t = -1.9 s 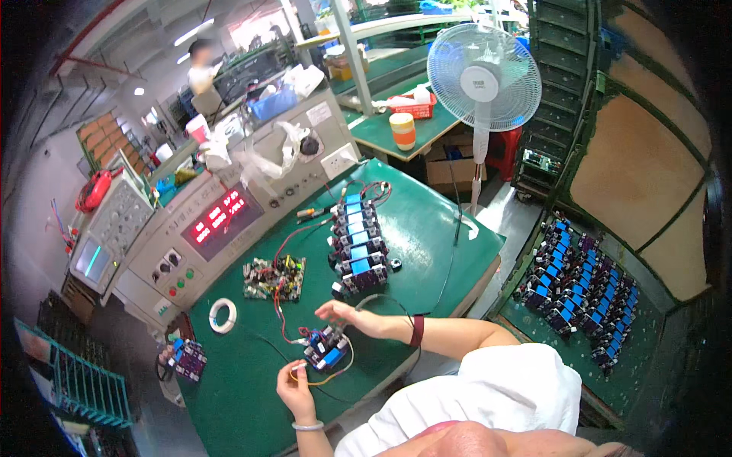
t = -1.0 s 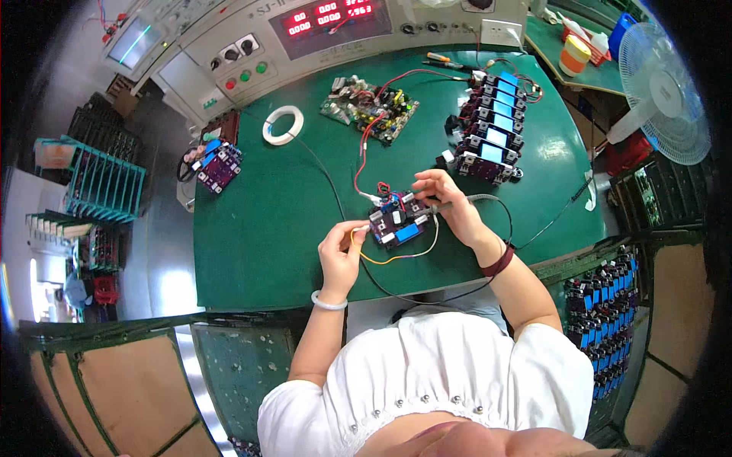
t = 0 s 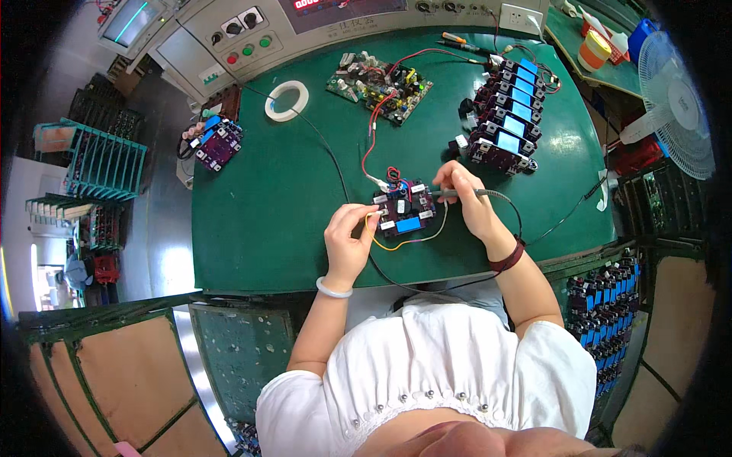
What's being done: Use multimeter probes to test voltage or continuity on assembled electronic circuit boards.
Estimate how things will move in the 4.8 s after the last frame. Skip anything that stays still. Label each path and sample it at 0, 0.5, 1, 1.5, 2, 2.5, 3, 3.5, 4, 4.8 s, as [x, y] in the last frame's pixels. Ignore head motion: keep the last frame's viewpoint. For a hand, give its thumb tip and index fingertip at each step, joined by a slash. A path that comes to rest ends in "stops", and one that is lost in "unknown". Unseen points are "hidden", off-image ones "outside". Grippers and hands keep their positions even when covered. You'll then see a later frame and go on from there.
gray test probe with black cable: [457, 193] [455, 194] [457, 198] [460, 198] [453, 197] [467, 191] [464, 188] [467, 190] [452, 197] [423, 201]
right hand: [457, 174]/[437, 181] [431, 185]/[440, 192] [427, 190]/[435, 196] [431, 185]/[439, 197] [430, 189]/[440, 195] [454, 172]/[455, 196] [442, 176]/[446, 200] [446, 177]/[450, 201] [435, 196]/[439, 196] [398, 205]/[411, 200]

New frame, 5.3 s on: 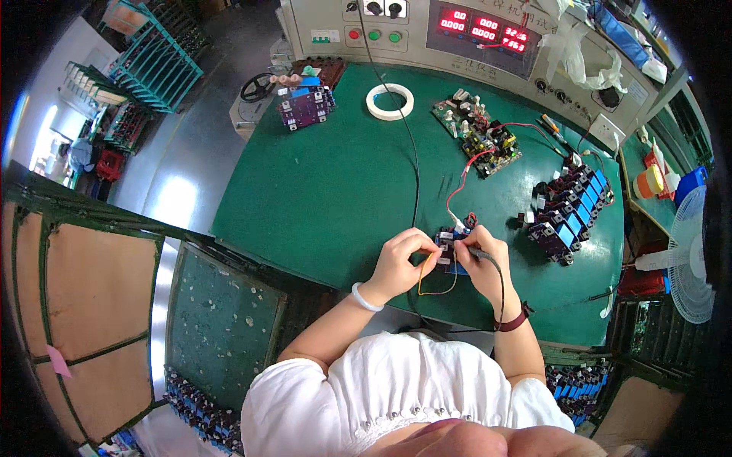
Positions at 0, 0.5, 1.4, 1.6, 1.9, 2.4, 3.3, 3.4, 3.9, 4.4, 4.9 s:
purple circuit board with blue capacitor: [454, 250] [454, 250] [454, 250] [454, 250] [454, 250] [454, 250] [458, 247] [458, 247] [457, 248] [456, 248] [523, 272]
gray test probe with black cable: [477, 251] [483, 252] [481, 249] [482, 245] [512, 260] [472, 243] [476, 265] [465, 281] [454, 286] [448, 275] [513, 285]
yellow test lead with white clip: [430, 256] [429, 253] [431, 248] [431, 244] [423, 239] [414, 280] stops
left hand: [439, 255]/[432, 251] [438, 254]/[432, 251] [440, 251]/[433, 248] [441, 248]/[435, 244] [430, 244]/[424, 240] [409, 221]/[406, 209] [432, 198]/[432, 187] [449, 228]/[446, 219] [490, 246]/[489, 240] [495, 237]/[495, 230] [497, 276]/[523, 254]
right hand: [459, 244]/[470, 247] [463, 246]/[472, 252] [462, 244]/[470, 249] [462, 240]/[470, 245] [506, 244]/[506, 256] [472, 234]/[481, 212] [466, 259]/[479, 247] [458, 277]/[468, 269] [457, 279]/[461, 271] [451, 267]/[462, 260] [507, 279]/[529, 267]

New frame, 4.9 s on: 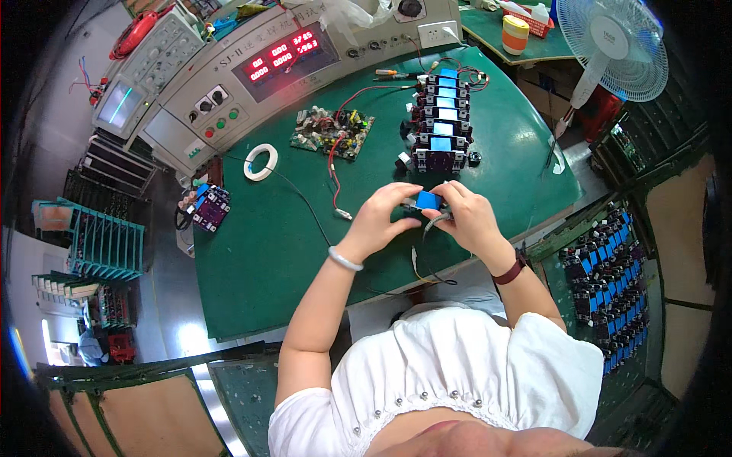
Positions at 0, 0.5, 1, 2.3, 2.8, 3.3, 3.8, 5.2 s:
purple circuit board with blue capacitor: [426, 203] [423, 204] [440, 171] stops
purple circuit board with blue capacitor: [210, 208] [210, 208] [210, 208] [216, 203] [237, 219] [353, 230] [400, 232] [365, 228]
gray test probe with black cable: [436, 219] [440, 220] [454, 193] [445, 247] [439, 252] [438, 255] [425, 245] [403, 212]
red power cable with white connector: [336, 189] [336, 189] [336, 189] [336, 189] [336, 189] [336, 189] [336, 189] [329, 175]
left hand: [417, 223]/[420, 190] [408, 211]/[416, 191] [430, 180]/[419, 165] [223, 216]/[204, 210] [252, 229]/[213, 219] [339, 249]/[352, 202] [346, 210]/[356, 190] [359, 202]/[357, 197]
right hand: [427, 218]/[437, 194] [434, 236]/[433, 202] [452, 192]/[465, 179] [441, 228]/[442, 220] [433, 237]/[432, 229] [432, 243]/[428, 234] [430, 239]/[413, 216] [379, 214]/[382, 198]

